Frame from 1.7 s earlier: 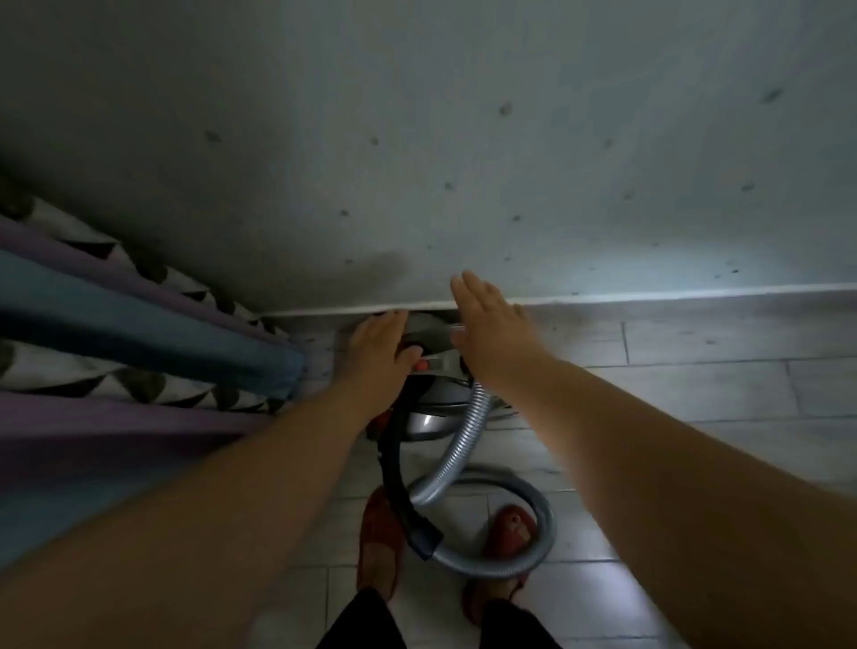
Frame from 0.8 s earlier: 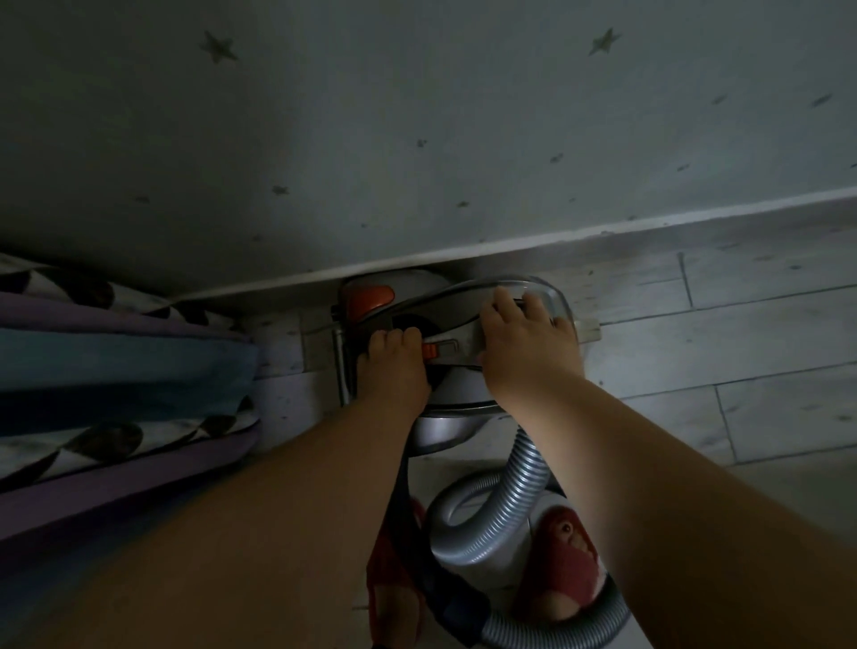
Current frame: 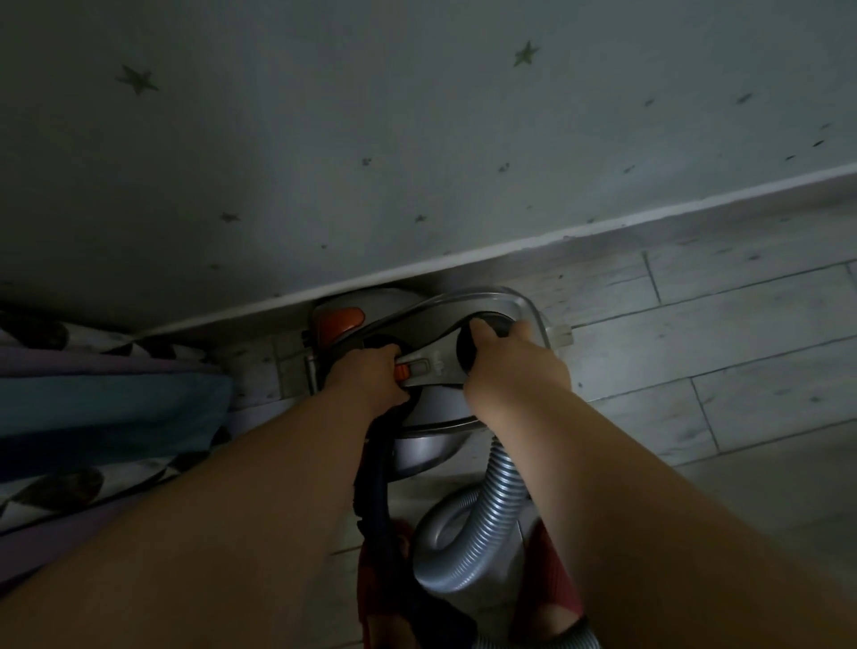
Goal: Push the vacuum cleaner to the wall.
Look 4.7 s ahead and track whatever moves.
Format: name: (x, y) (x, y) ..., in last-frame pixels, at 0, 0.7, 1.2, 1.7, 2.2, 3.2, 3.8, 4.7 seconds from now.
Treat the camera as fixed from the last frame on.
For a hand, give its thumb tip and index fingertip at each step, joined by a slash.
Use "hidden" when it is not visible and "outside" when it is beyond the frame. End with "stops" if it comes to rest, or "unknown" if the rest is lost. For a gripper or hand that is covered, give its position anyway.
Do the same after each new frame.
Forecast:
gray canister vacuum cleaner: (423, 371) (697, 414) hidden hidden hidden outside outside outside
left hand: (408, 396)/(400, 357) (639, 448)/(584, 383) outside unknown
right hand: (487, 375)/(483, 318) outside unknown

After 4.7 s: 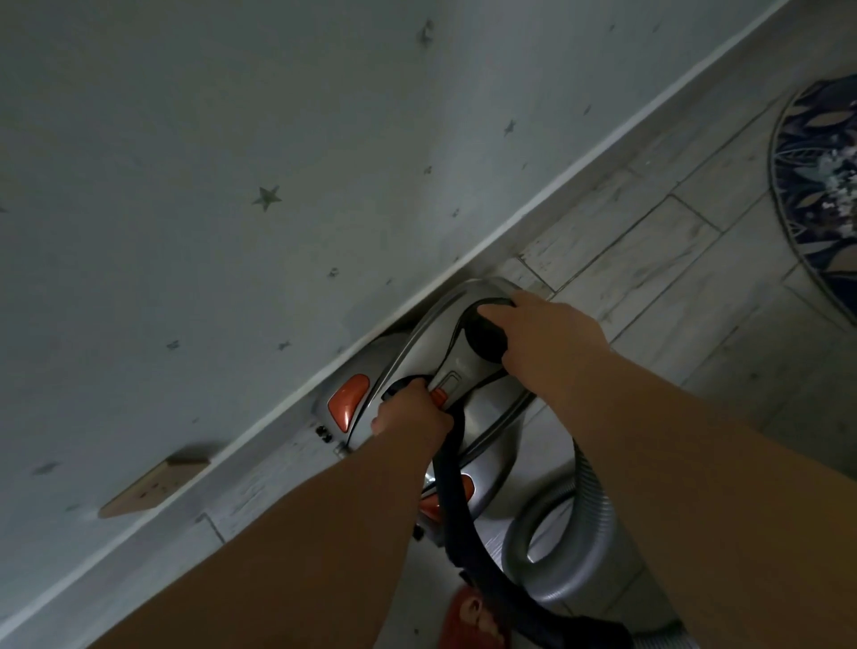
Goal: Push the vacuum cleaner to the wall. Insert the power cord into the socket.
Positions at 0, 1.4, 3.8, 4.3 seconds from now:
left hand: (448, 423)/(430, 399) outside/(334, 611) (380, 518)/(393, 480) (373, 537)/(387, 534)
right hand: (509, 342)/(479, 300) outside/(419, 645) (361, 556)/(351, 560) (361, 562)/(349, 560)

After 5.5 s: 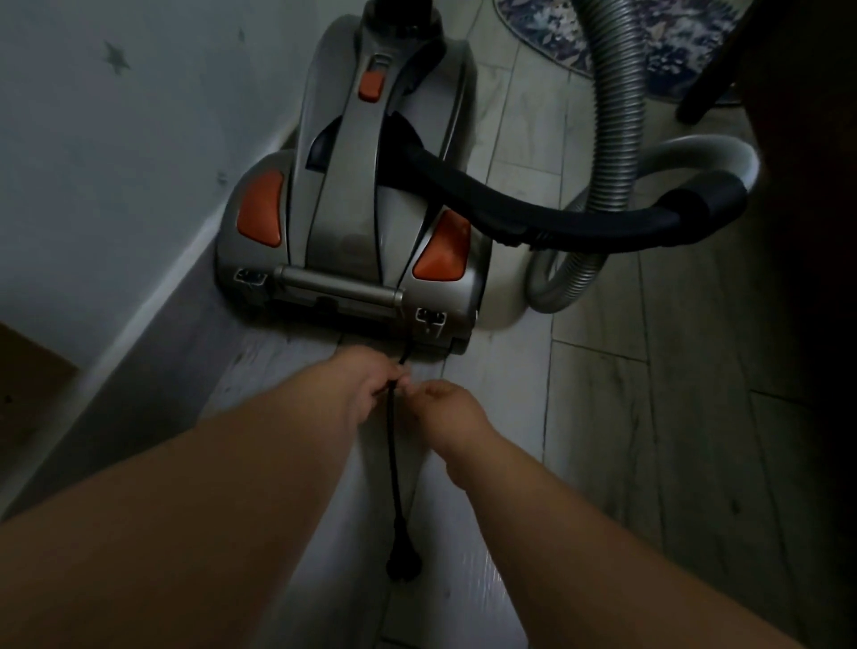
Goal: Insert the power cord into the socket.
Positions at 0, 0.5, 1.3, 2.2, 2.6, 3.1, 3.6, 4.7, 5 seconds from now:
black power cord with plug: (394, 462) (334, 461) (364, 466) (311, 477) (320, 488) (381, 478) (374, 480) (321, 441) (330, 472)
left hand: (399, 369)/(413, 373) (367, 390)/(386, 386) (404, 353)/(409, 360) (357, 395)/(380, 396) (346, 436)/(367, 436) (401, 355)/(413, 364) (405, 361)/(424, 360) (421, 350)/(419, 397) (405, 372)/(425, 373)
right hand: (407, 389)/(401, 393) (404, 375)/(394, 365) (400, 377)/(393, 386) (417, 343)/(419, 341) (387, 367)/(378, 369) (396, 376)/(392, 381) (420, 361)/(413, 284) (404, 371)/(387, 341) (429, 371)/(401, 324)

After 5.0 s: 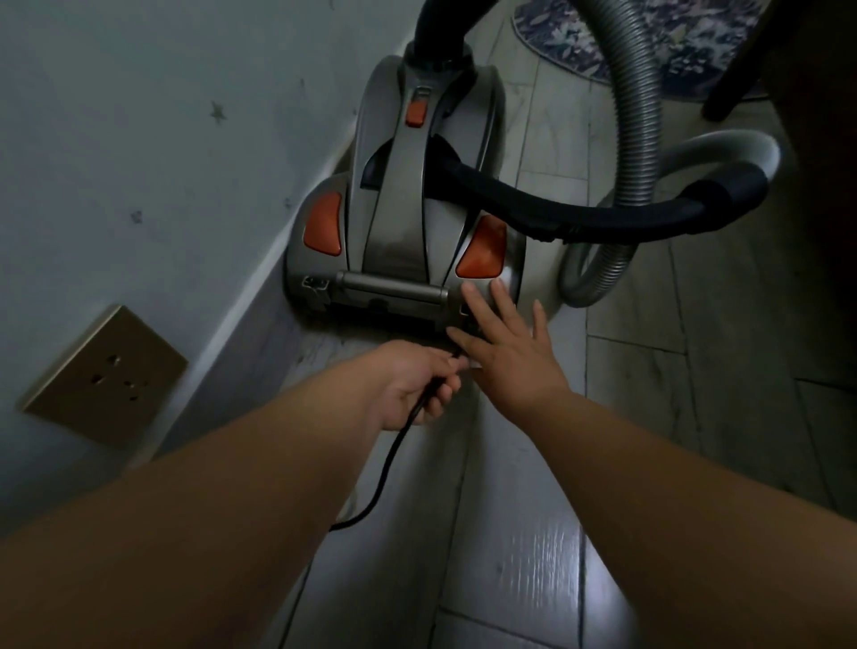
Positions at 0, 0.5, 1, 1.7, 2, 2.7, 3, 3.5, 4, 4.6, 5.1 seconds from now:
black power cord with plug: (392, 452) (331, 490) (369, 453) (425, 470) (427, 477) (266, 449) (405, 526) (495, 499) (454, 518) (482, 502) (464, 504)
left hand: (455, 363)/(472, 363) (407, 384)/(447, 398) (465, 308)/(467, 387) (441, 396)/(454, 402) (432, 391)/(449, 390) (439, 373)/(469, 386) (420, 390)/(461, 451) (475, 357)/(481, 366) (466, 416)/(464, 429) (454, 353)/(466, 381) (461, 397)/(459, 398)
right hand: (474, 364)/(447, 322) (441, 358)/(434, 350) (457, 368)/(438, 332) (468, 364)/(438, 325) (480, 359)/(440, 308) (448, 356)/(438, 332) (461, 346)/(444, 325) (466, 365)/(445, 334) (467, 370)/(439, 336) (461, 370)/(446, 362) (472, 367)/(445, 343)

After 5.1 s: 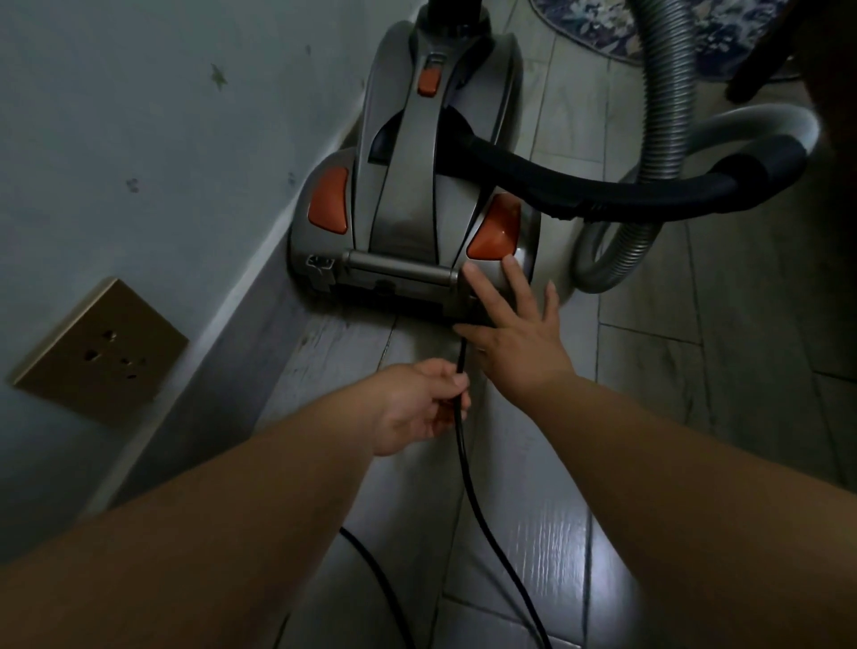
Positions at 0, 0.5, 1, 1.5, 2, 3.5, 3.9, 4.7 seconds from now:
black power cord with plug: (470, 492) (430, 525) (463, 500) (463, 505) (410, 518) (405, 524) (494, 507) (476, 509)
left hand: (469, 383)/(468, 383) (428, 469)/(432, 461) (464, 345)/(471, 362) (458, 367)/(463, 365) (421, 413)/(418, 417) (415, 437)/(421, 446) (445, 358)/(471, 404) (465, 397)/(466, 402)
right hand: (480, 353)/(453, 328) (457, 361)/(447, 355) (463, 359)/(464, 366) (466, 360)/(448, 344) (446, 357)/(437, 347) (447, 360)/(435, 341) (453, 360)/(451, 365) (464, 361)/(439, 338)

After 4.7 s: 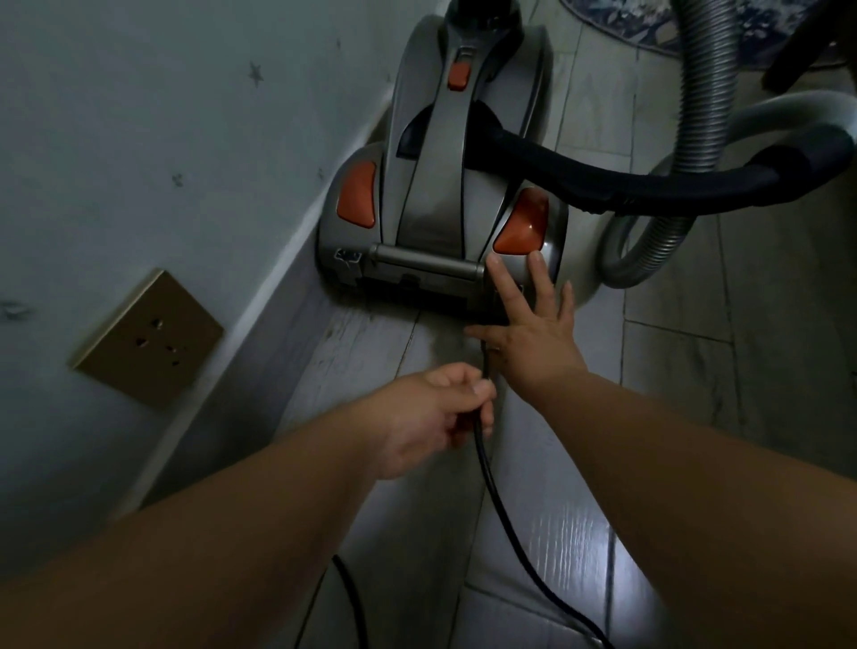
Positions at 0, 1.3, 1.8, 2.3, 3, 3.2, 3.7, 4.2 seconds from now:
black power cord with plug: (497, 502) outside outside outside (346, 515) (377, 518) outside (418, 535)
left hand: (492, 390)/(493, 395) (405, 441)/(372, 406) (337, 462)/(308, 414) outside outside outside (111, 568)/(149, 542) (91, 340)/(131, 343)
right hand: (488, 355)/(463, 332) (501, 360)/(467, 328) (447, 395)/(356, 302) (294, 600)/(144, 523) outside outside (133, 564)/(153, 577) (112, 305)/(109, 337)

